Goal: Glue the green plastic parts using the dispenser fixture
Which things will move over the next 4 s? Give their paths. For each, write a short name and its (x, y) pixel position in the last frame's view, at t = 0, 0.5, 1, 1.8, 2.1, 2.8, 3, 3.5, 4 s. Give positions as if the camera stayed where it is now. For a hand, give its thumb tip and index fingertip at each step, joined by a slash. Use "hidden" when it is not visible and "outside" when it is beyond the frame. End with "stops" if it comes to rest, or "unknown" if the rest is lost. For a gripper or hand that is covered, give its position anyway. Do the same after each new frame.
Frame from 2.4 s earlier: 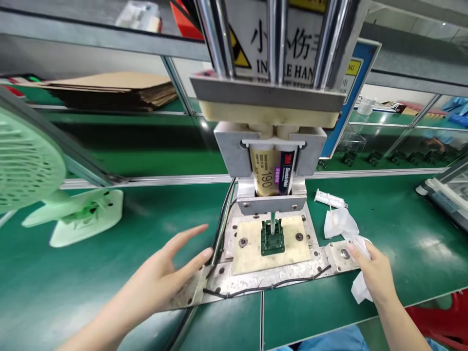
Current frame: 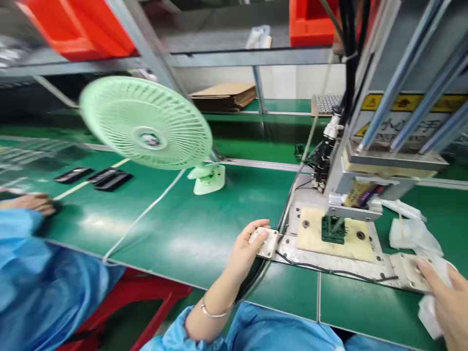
green plastic part: (333, 229) (333, 229) (333, 229) (333, 229) (333, 229) (329, 258) (322, 320) outside (345, 334)
white wiping cloth: (434, 295) (433, 288) (433, 290) (434, 288) (432, 288) (433, 287) (460, 298) outside hidden
left hand: (269, 229)/(269, 223) (270, 227)/(265, 220) (272, 227)/(266, 220) (272, 227)/(267, 220) (297, 236)/(286, 205) (343, 243)/(335, 250) (351, 268)/(357, 308) (363, 345)/outside outside/(353, 301)
right hand: (417, 259)/(423, 264) (417, 255)/(416, 261) (417, 256)/(417, 259) (419, 256)/(420, 260) (417, 256)/(420, 261) (419, 255)/(420, 263) (454, 294)/(438, 301) outside unknown

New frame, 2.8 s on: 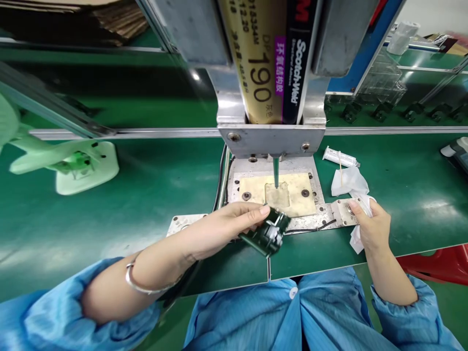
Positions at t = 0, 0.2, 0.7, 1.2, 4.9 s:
green plastic part: (267, 231) (250, 306) outside (275, 309) hidden
white wiping cloth: (360, 222) (374, 230) (301, 338) hidden (361, 226)
left hand: (274, 215)/(272, 222) (270, 248)/(290, 275) (278, 332)/(296, 340) outside/(268, 289) (179, 190)/(178, 179)
right hand: (351, 201)/(353, 206) (370, 229)/(360, 236) unknown

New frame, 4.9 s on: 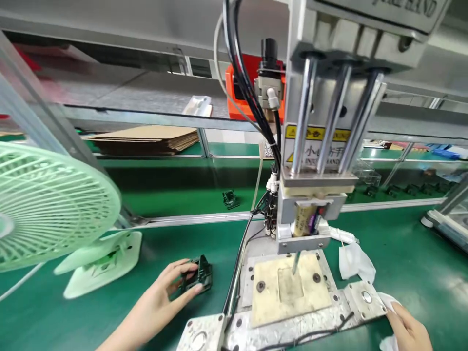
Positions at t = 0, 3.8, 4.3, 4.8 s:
green plastic part: (197, 275) (294, 277) stops
white wiping cloth: (390, 320) (377, 304) (378, 305) (381, 310)
right hand: (383, 307)/(380, 306) (360, 279)/(360, 282) (361, 279)/(361, 283) (364, 283)/(362, 281)

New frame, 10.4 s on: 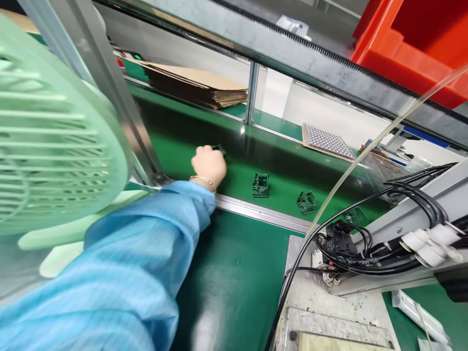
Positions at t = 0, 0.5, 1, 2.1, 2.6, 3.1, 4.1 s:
green plastic part: (218, 152) (233, 229) (209, 316) outside stops
left hand: (225, 153)/(227, 160) (239, 230)/(232, 235) outside/(201, 299) outside/(334, 309) unknown

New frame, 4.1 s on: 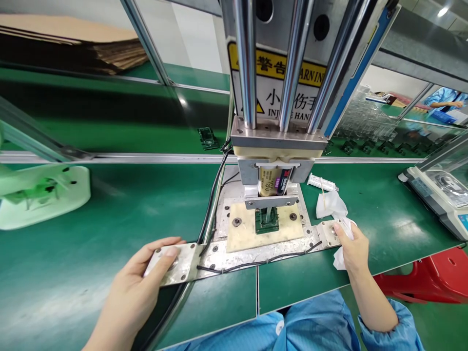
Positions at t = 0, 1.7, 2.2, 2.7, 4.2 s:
green plastic part: (267, 220) (267, 220) (267, 220) (267, 220) (271, 322)

